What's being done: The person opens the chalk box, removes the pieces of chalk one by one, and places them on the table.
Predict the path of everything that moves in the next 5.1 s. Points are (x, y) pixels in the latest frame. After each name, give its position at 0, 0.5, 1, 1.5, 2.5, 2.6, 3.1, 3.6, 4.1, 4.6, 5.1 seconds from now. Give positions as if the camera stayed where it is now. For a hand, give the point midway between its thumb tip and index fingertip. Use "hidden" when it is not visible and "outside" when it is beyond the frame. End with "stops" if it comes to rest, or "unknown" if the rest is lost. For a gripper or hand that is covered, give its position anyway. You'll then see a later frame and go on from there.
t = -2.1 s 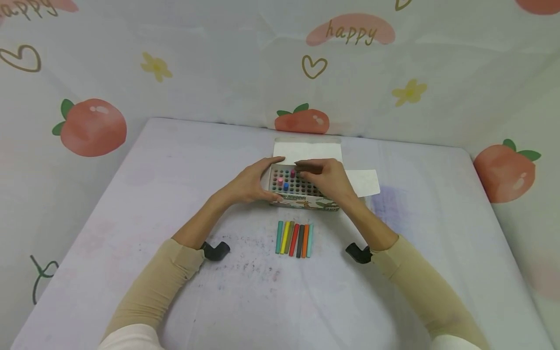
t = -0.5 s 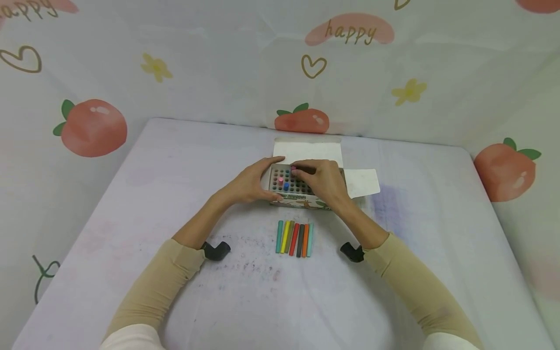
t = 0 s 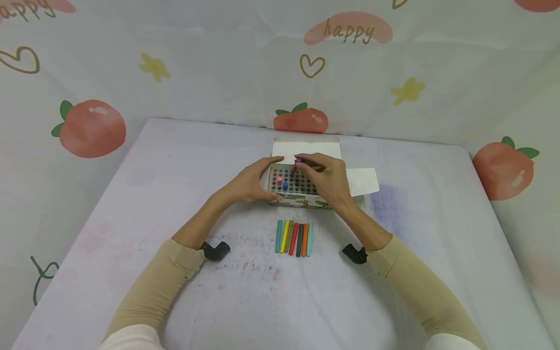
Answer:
purple chalk stick: (296, 167) (307, 171) (316, 179) (322, 196) (321, 229) (320, 231) (315, 238) stops
right hand: (294, 161) (305, 163) (316, 168) (322, 184) (319, 216) (318, 217) (311, 225) (311, 227) (315, 227) (313, 224) (309, 212)

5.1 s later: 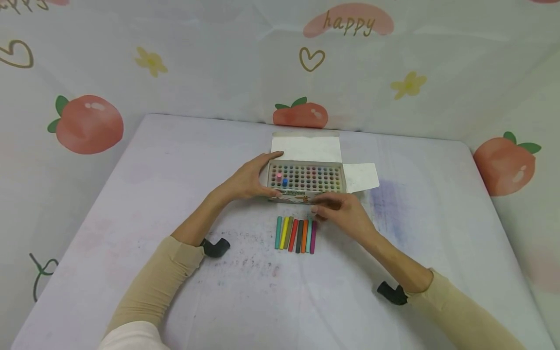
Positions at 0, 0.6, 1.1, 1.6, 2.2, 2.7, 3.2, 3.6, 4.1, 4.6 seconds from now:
right hand: (309, 208) (302, 197) (297, 185) (292, 176) (287, 177) (284, 182) (282, 184) (282, 178) (283, 170) (289, 163)

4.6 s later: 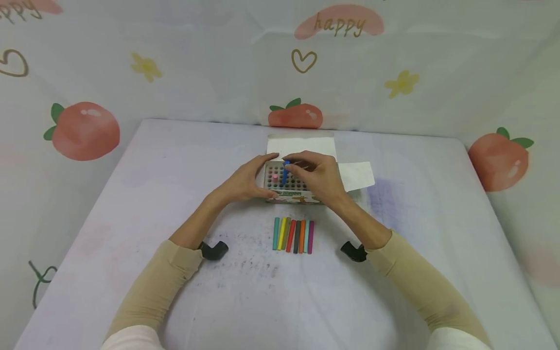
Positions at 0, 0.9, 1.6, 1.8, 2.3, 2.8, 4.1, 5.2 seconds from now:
blue chalk stick: (285, 173) (304, 182) (318, 196) (320, 202) (322, 215) (321, 230) (315, 238) (314, 237)
right hand: (284, 164) (303, 169) (317, 183) (319, 188) (321, 201) (319, 215) (317, 222) (303, 196)

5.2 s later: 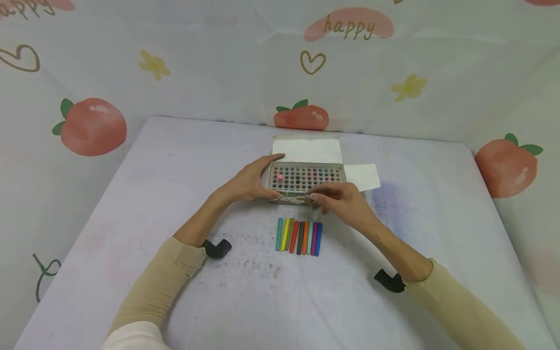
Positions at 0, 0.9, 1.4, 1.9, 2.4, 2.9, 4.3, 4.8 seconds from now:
pink chalk stick: (280, 178) (280, 178) (280, 178) (280, 178) (281, 178) (281, 176) (307, 185) (321, 202)
right hand: (308, 197) (291, 177) (282, 177) (279, 182) (277, 182) (278, 176) (305, 173) (319, 188)

